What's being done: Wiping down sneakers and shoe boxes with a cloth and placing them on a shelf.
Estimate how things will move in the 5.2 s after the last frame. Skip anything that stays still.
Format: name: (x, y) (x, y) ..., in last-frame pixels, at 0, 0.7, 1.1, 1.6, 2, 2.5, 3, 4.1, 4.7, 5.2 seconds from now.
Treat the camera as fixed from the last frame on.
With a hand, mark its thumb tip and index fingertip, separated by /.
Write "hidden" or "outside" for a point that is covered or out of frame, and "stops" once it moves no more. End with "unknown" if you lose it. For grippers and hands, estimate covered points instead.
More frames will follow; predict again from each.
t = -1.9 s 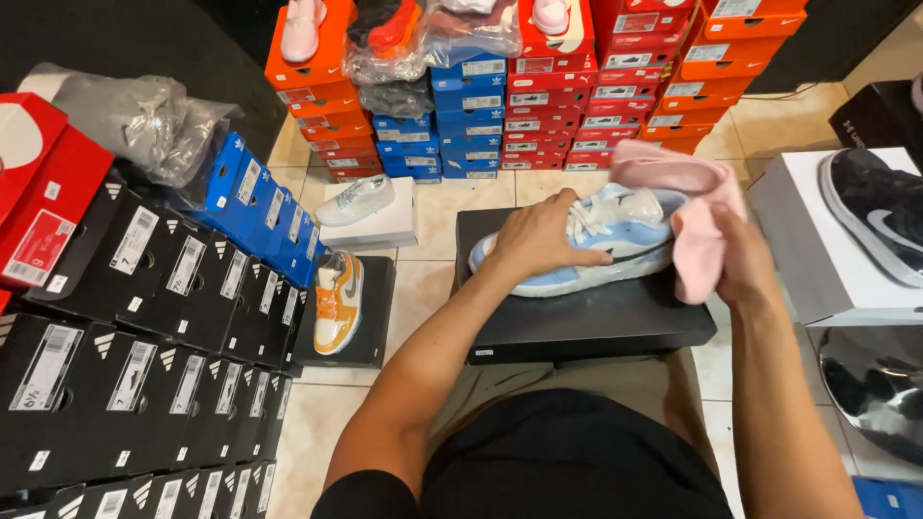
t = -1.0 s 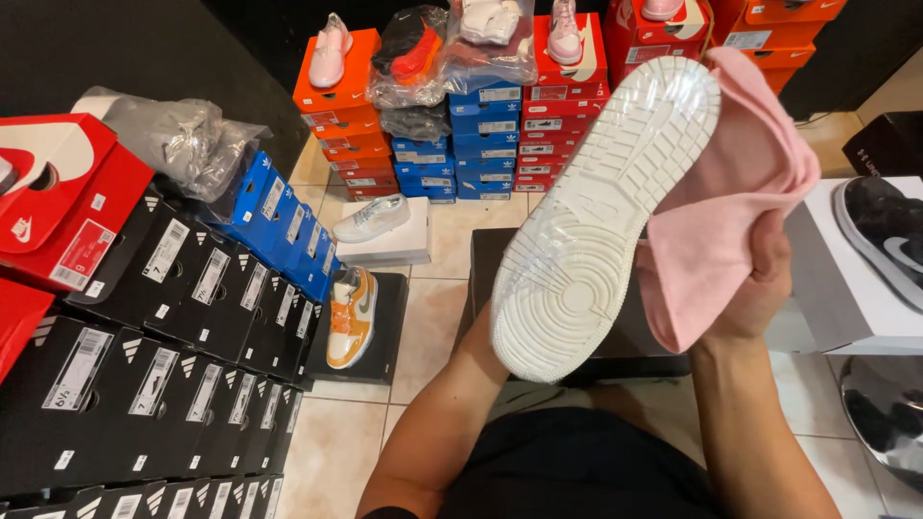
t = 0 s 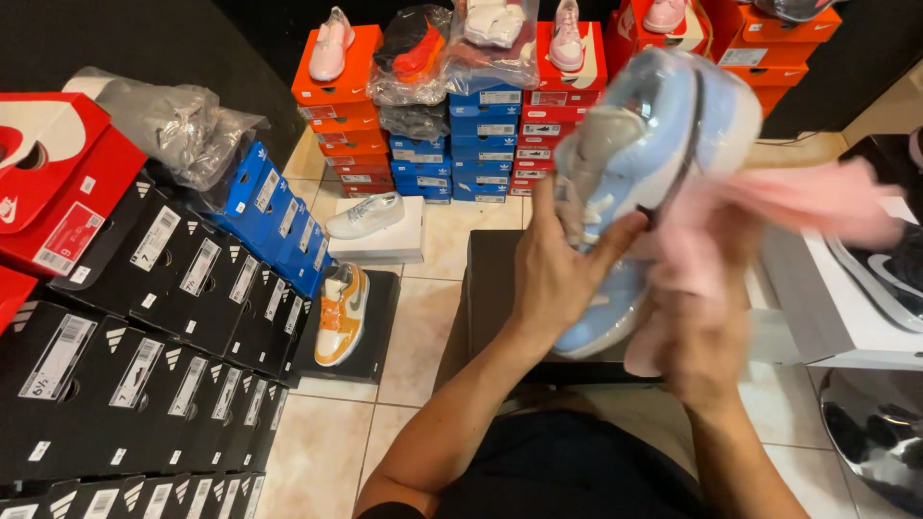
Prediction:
light blue and white sneaker: (646, 195) (666, 233) (607, 151) (632, 223) (587, 200) (607, 187) (597, 282) (587, 267) (619, 258) (619, 259)
pink cloth: (736, 231) (758, 147) (638, 225) (781, 158) (660, 264) (770, 258) (625, 226) (591, 215) (551, 236) (560, 240)
left hand: (633, 228)/(566, 173) (660, 289)/(594, 203) (582, 230)/(534, 173) (562, 198)/(619, 212) (537, 148)/(583, 167) (592, 201)/(555, 149) (601, 297)/(586, 231) (540, 300)/(519, 231) (532, 300)/(484, 218) (524, 298)/(472, 217)
right hand: (698, 281)/(727, 264) (826, 102)/(791, 146) (580, 313)/(590, 255) (819, 117)/(745, 100) (693, 237)/(646, 222) (832, 255)/(789, 202) (628, 227)/(631, 229) (600, 210)/(606, 218) (516, 261)/(515, 236) (521, 242)/(533, 238)

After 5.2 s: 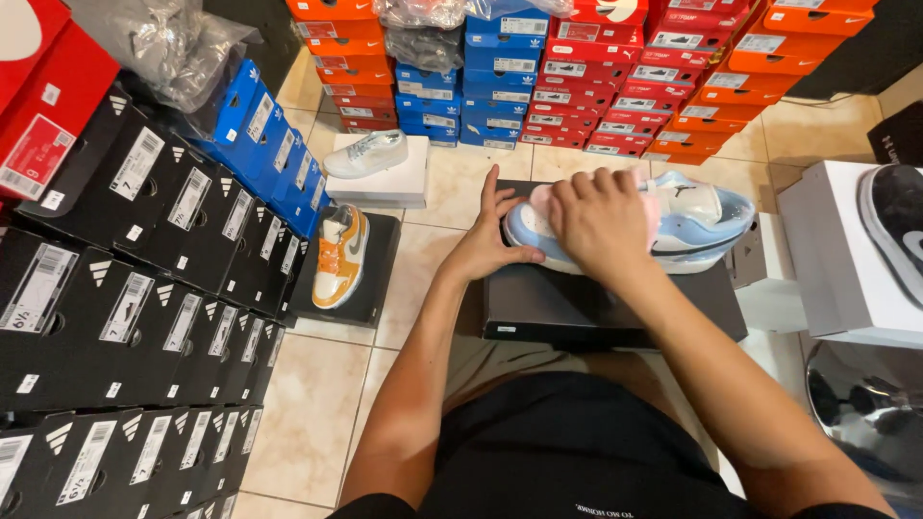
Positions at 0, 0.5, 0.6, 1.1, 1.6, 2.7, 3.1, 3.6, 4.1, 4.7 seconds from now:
light blue and white sneaker: (652, 228) (640, 224) (642, 223) (631, 230) (596, 188) (432, 147) (480, 227) (595, 414) (605, 387) (596, 344)
pink cloth: (591, 202) (530, 199) (533, 197) (783, 199) (694, 245) (540, 198) (702, 204) (555, 195) (726, 211) (703, 211)
black Jordan shoe box: (606, 288) (606, 288) (606, 288) (606, 288) (606, 288) (606, 288) (606, 288) (606, 288) (606, 288) (605, 212)
left hand: (545, 262)/(494, 169) (552, 264)/(494, 165) (546, 263)/(493, 168) (550, 266)/(540, 193) (551, 245)/(516, 185) (444, 227)/(420, 212) (428, 329)/(409, 256) (501, 434)/(514, 354) (520, 410)/(529, 333) (533, 367)/(533, 312)
right hand: (548, 202)/(561, 198) (511, 231)/(519, 204) (516, 227)/(533, 200) (833, 177)/(809, 186) (669, 266)/(698, 238) (521, 238)/(514, 205) (660, 242)/(662, 206) (537, 238)/(530, 201) (692, 252)/(695, 217) (686, 215)/(699, 184)

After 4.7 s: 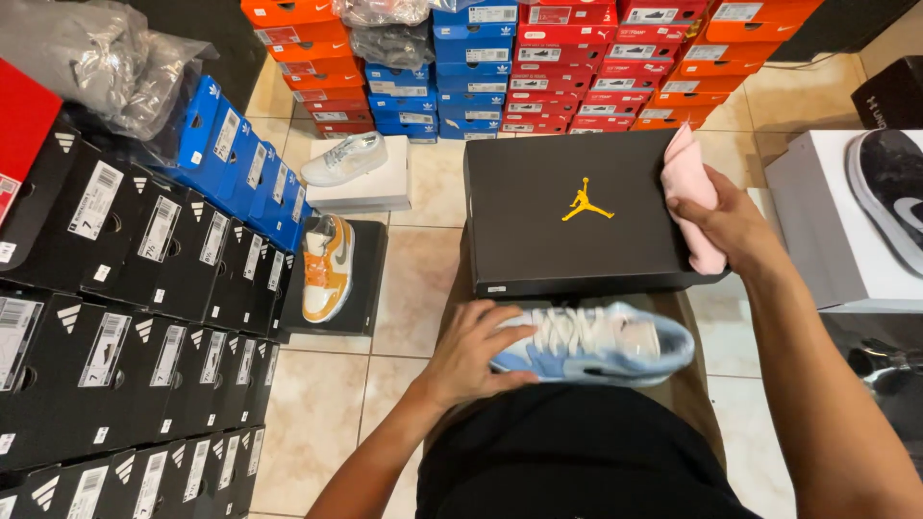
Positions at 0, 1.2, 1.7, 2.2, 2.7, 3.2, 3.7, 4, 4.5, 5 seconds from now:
pink cloth: (691, 195) (696, 151) (567, 162) (855, 166) (760, 175) (629, 154) (780, 190) (775, 197) (778, 223) (682, 210)
black Jordan shoe box: (588, 213) (611, 201) (621, 199) (648, 204) (637, 218) (641, 219) (639, 221) (636, 221) (639, 217) (637, 224)
left hand: (529, 373)/(525, 316) (528, 212)/(486, 149) (532, 206)/(491, 150) (561, 247)/(508, 148) (551, 263)/(519, 154) (555, 266)/(521, 151) (554, 260)/(533, 153) (552, 260)/(529, 149) (551, 256)/(526, 147) (545, 273)/(519, 149)
right hand: (674, 202)/(685, 167) (648, 200)/(659, 152) (545, 232)/(542, 178) (817, 228)/(835, 145) (734, 134)/(723, 126) (635, 148)/(609, 127) (762, 130)/(725, 126) (770, 132)/(770, 136) (780, 159)/(791, 174) (629, 144)/(624, 117)

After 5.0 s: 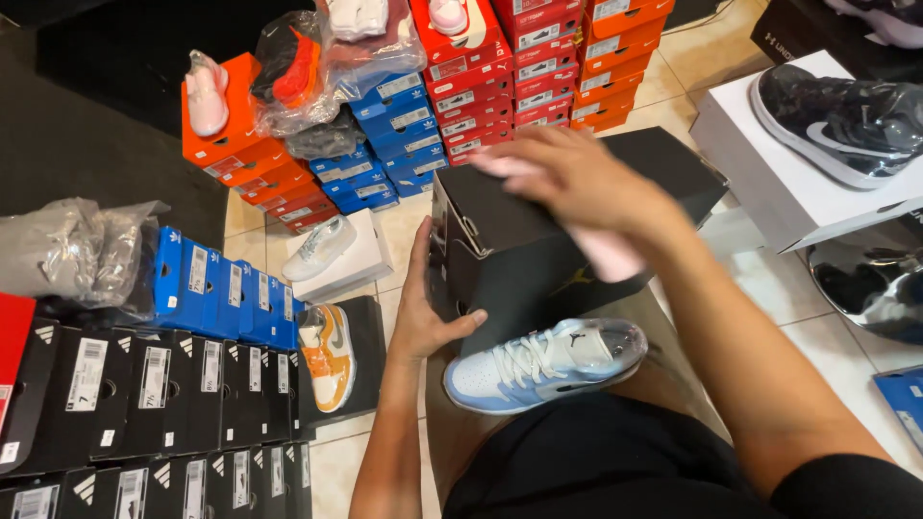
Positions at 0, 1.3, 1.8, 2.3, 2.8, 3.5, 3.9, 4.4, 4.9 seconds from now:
pink cloth: (584, 223) (471, 186) (599, 172) (634, 162) (734, 91) (597, 105) (436, 191) (557, 130) (616, 101)
black Jordan shoe box: (570, 238) (550, 221) (536, 234) (546, 234) (553, 212) (527, 200) (543, 189) (532, 198) (522, 196)
left hand: (488, 316)/(427, 214) (438, 225)/(427, 224) (427, 317)/(415, 261) (464, 336)/(424, 266) (479, 314)/(402, 218) (471, 277)/(395, 192) (471, 281)/(393, 202) (472, 274)/(396, 192) (465, 236)/(395, 176)
right hand: (513, 183)/(504, 159) (482, 242)/(462, 204) (602, 183)/(596, 163) (649, 187)/(661, 203) (750, 107)/(736, 69) (590, 142)/(582, 101) (437, 232)/(411, 196) (530, 173)/(526, 138) (596, 144)/(600, 130)

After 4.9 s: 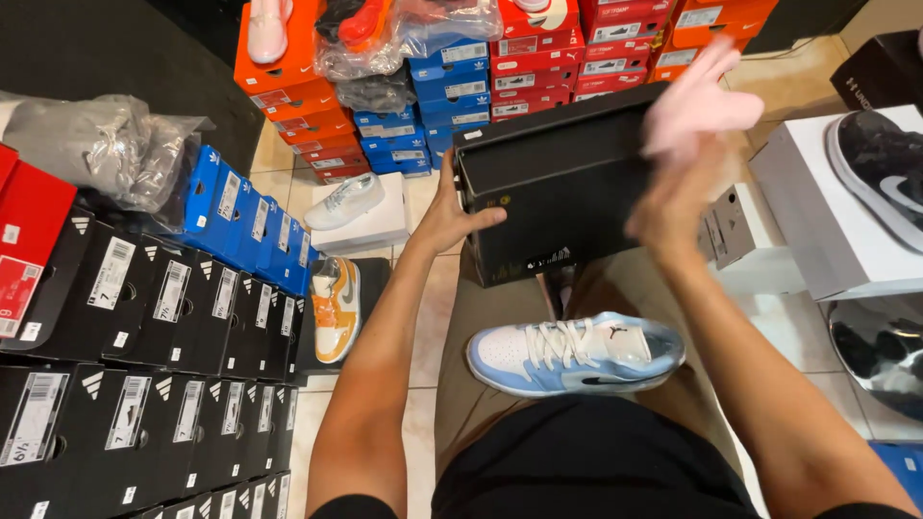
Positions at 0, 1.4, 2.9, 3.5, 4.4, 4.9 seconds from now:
pink cloth: (697, 108) (580, 185) (499, 202) (641, 169) (611, 163) (693, 200)
black Jordan shoe box: (570, 187) (585, 234) (578, 220) (576, 221) (574, 219) (582, 215)
left hand: (510, 214)/(450, 140) (455, 267)/(457, 221) (473, 239)/(462, 232) (483, 220)/(461, 210) (487, 223)/(448, 203) (477, 230)/(456, 208)
right hand: (664, 148)/(671, 135) (558, 211)/(556, 181) (493, 237)/(480, 216) (607, 195)/(624, 169) (587, 197)/(591, 177) (687, 189)/(676, 204)

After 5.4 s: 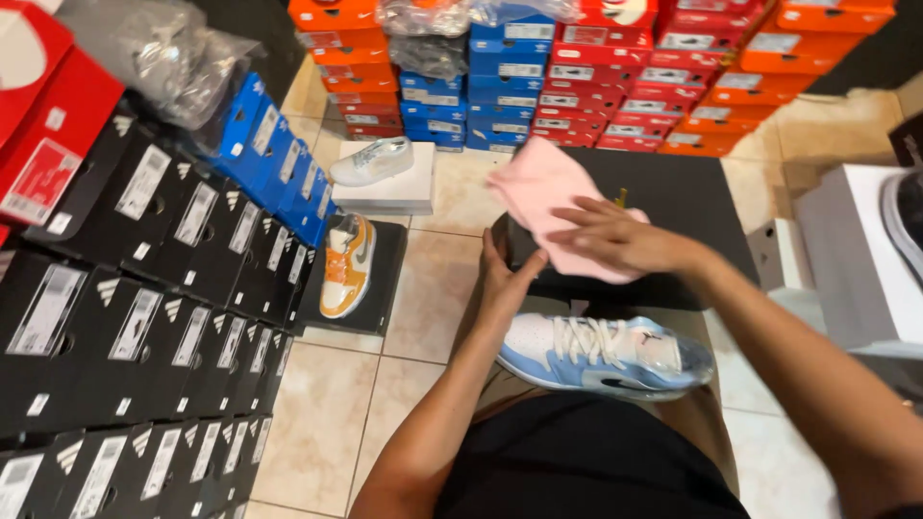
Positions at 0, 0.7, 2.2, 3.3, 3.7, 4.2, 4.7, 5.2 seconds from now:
light blue and white sneaker: (603, 358) (603, 358) (603, 358) (603, 358) (603, 358) (603, 358) (636, 369) (653, 378)
pink cloth: (560, 205) (521, 180) (696, 197) (689, 196) (554, 169) (706, 211) stops
left hand: (548, 251)/(490, 227) (549, 261)/(486, 246) (555, 249)/(523, 215) (585, 194)/(526, 148) (568, 204)/(515, 162) (532, 214)/(490, 184) (561, 374)/(544, 335) (554, 345)/(553, 322)
right hand: (583, 239)/(559, 237) (526, 210)/(510, 185) (642, 214)/(667, 186) (641, 210)/(673, 186) (530, 225)/(527, 180) (685, 211)/(720, 196) (692, 207)/(720, 194) (696, 213)/(713, 196)

